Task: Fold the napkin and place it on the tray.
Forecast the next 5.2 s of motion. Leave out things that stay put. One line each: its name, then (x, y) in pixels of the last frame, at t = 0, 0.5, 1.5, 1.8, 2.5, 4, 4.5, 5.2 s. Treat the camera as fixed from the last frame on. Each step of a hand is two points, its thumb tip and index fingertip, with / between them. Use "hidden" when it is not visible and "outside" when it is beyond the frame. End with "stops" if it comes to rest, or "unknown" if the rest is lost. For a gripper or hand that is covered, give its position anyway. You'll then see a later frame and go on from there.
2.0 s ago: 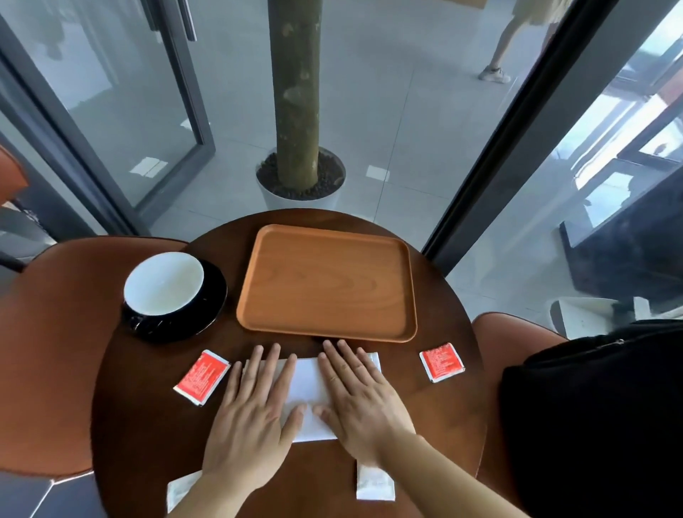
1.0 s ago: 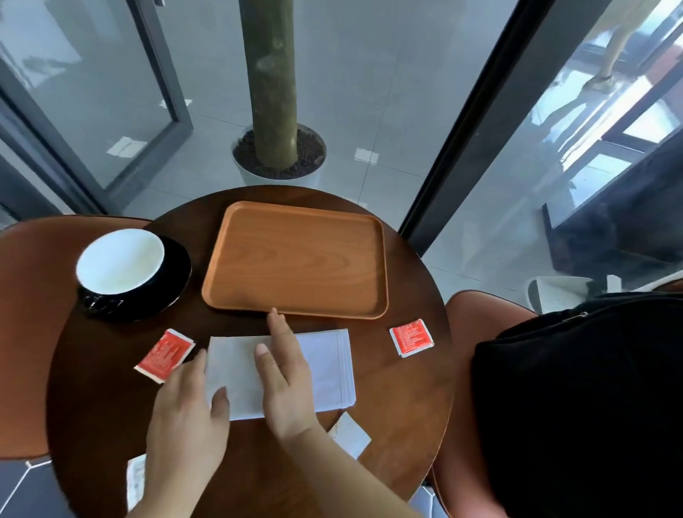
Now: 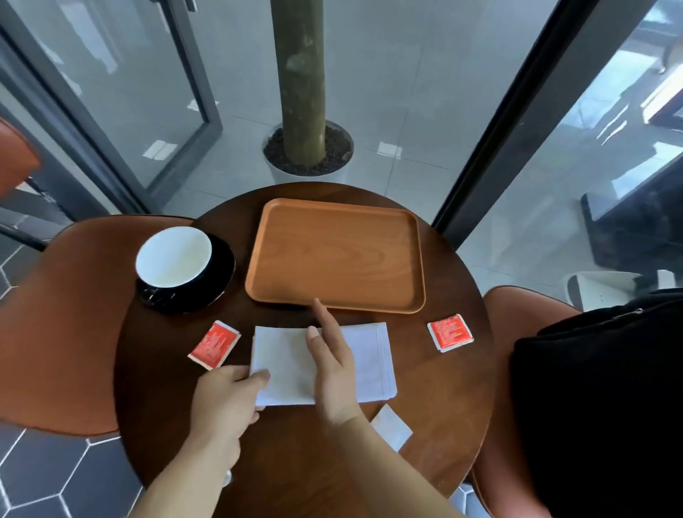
white cloth napkin: (322, 364) (324, 358) (360, 362) (360, 363) (357, 361) (310, 310) (313, 259) (315, 248)
left hand: (265, 373)/(268, 375) (292, 355)/(285, 343) (388, 378)/(361, 333) (390, 381)/(362, 333) (333, 379)/(326, 377) (286, 328)/(277, 303) (289, 267)/(281, 246) (304, 275)/(302, 270)
right hand: (308, 328)/(311, 301) (359, 330)/(347, 323) (384, 356)/(380, 328) (385, 359)/(379, 331) (381, 355)/(376, 317) (323, 331)/(334, 313) (321, 275)/(333, 259) (329, 274)/(322, 272)

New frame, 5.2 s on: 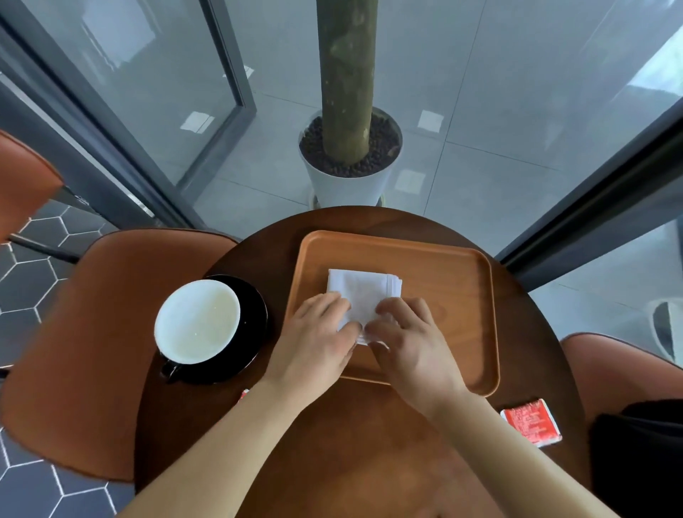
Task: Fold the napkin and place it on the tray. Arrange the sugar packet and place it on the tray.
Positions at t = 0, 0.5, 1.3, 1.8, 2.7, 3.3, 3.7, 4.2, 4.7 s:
white cloth napkin: (363, 302) (358, 290) (346, 269) stops
white and brown sugar packet: outside outside outside outside outside outside outside (342, 503) (361, 517)
white and brown sugar packet: outside outside outside outside outside outside outside (421, 484) (392, 488)
red sugar packet: (244, 395) (244, 395) (244, 395) (244, 395) (244, 395) (244, 395) (272, 396) (326, 403) (366, 428)
red sugar packet: (531, 423) (531, 423) (531, 423) (531, 423) (531, 423) (531, 423) (531, 423) (496, 427) (401, 439)
left hand: (350, 340)/(348, 332) (336, 326)/(340, 320) (325, 313)/(328, 296) (323, 310)/(328, 296) (326, 331)/(332, 309) (243, 504)/(242, 441) (304, 499)/(271, 420) (355, 507)/(316, 428) outside/(352, 458)
right hand: (379, 338)/(371, 337) (376, 321)/(370, 323) (361, 299)/(359, 298) (361, 295)/(357, 294) (374, 315)/(370, 295) (429, 470)/(438, 432) (379, 510)/(404, 445) (448, 500)/(479, 428) (405, 505)/(407, 445)

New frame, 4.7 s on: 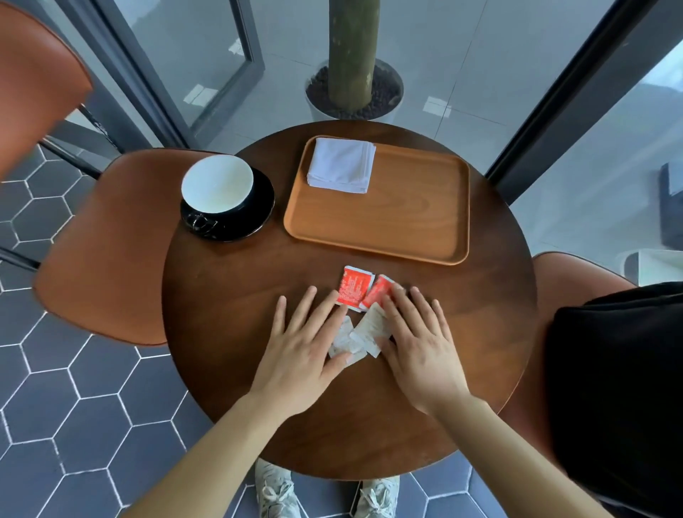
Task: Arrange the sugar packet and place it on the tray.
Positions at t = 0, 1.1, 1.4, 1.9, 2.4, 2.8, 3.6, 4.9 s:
white and brown sugar packet: (346, 341) (314, 323) (315, 324) (314, 328) (313, 328) (313, 329) (312, 320) (307, 216)
white and brown sugar packet: (372, 330) (364, 327) (367, 335) (359, 343) (354, 357) (314, 326) (310, 317) (306, 214)
red sugar packet: (382, 294) (368, 296) stops
left hand: (352, 350)/(341, 304) (301, 339)/(306, 330) (306, 356)/(310, 337) (300, 358)/(303, 332) (300, 340)/(291, 312) (276, 331)/(259, 294) (276, 322)/(257, 290) (284, 285)/(255, 261)
right hand: (382, 336)/(387, 294) (375, 339)/(381, 305) (378, 333)/(383, 322) (378, 372)/(371, 361) (359, 341)/(354, 335) (321, 324)/(334, 319) (307, 319)/(327, 320) (316, 207)/(323, 219)

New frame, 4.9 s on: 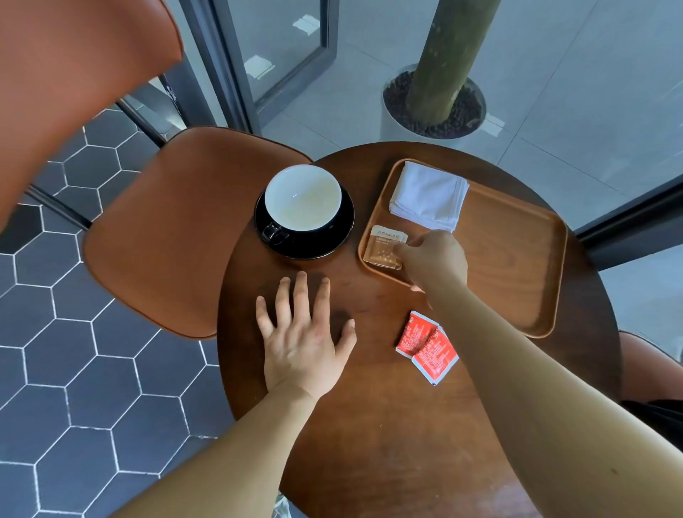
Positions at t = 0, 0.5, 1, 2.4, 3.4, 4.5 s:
red sugar packet: (416, 334) (416, 334) (416, 334) (427, 346) (388, 343) (395, 349)
red sugar packet: (435, 356) (435, 356) (435, 356) (487, 390) (483, 383) (479, 396)
left hand: (348, 318)/(319, 283) (348, 317)/(319, 283) (347, 317)/(319, 282) (428, 360)/(410, 327) (385, 349)/(371, 323) (381, 362)/(377, 343)
right hand: (397, 241)/(402, 255) (393, 244)/(402, 247) (451, 329)/(451, 330) (492, 388)/(499, 372) (489, 390)/(502, 368) (488, 386)/(493, 379)

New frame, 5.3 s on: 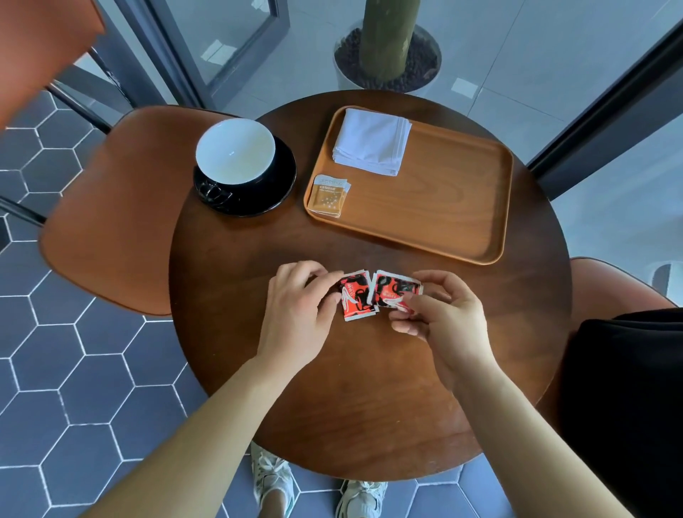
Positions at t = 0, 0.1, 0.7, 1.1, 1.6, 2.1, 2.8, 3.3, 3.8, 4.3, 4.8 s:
red sugar packet: (356, 296) (356, 295) (355, 301) (357, 301) (365, 297) (395, 212) (364, 211) (359, 205) stops
red sugar packet: (396, 292) (386, 286) (364, 286) (362, 295) (367, 291) (398, 208) (366, 209) (360, 204) stops
left hand: (331, 293)/(334, 271) (319, 298)/(324, 283) (323, 292)/(325, 267) (343, 288)/(326, 261) (356, 289)/(353, 264) (336, 224)/(341, 204) (334, 228)/(332, 193) (332, 229)/(331, 199) (328, 231)/(333, 199) (329, 236)/(336, 200) (328, 236)/(338, 200)
right hand: (408, 300)/(413, 280) (398, 293)/(408, 287) (373, 290)/(386, 277) (363, 304)/(380, 293) (381, 288)/(377, 286) (410, 209)/(410, 215) (378, 200)/(383, 211) (366, 203)/(377, 218) (360, 200)/(373, 210) (360, 204)/(378, 205) (355, 200)/(376, 186)

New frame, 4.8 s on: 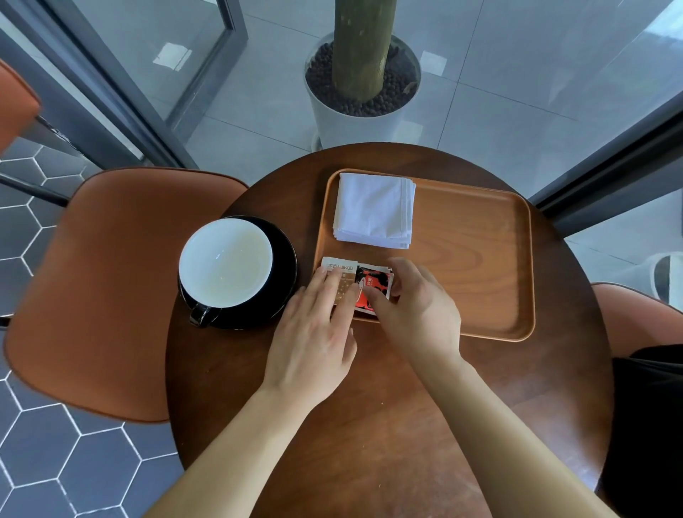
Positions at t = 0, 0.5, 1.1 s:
right hand: (367, 286)/(387, 263) (375, 280)/(386, 267) (381, 283)/(389, 273)

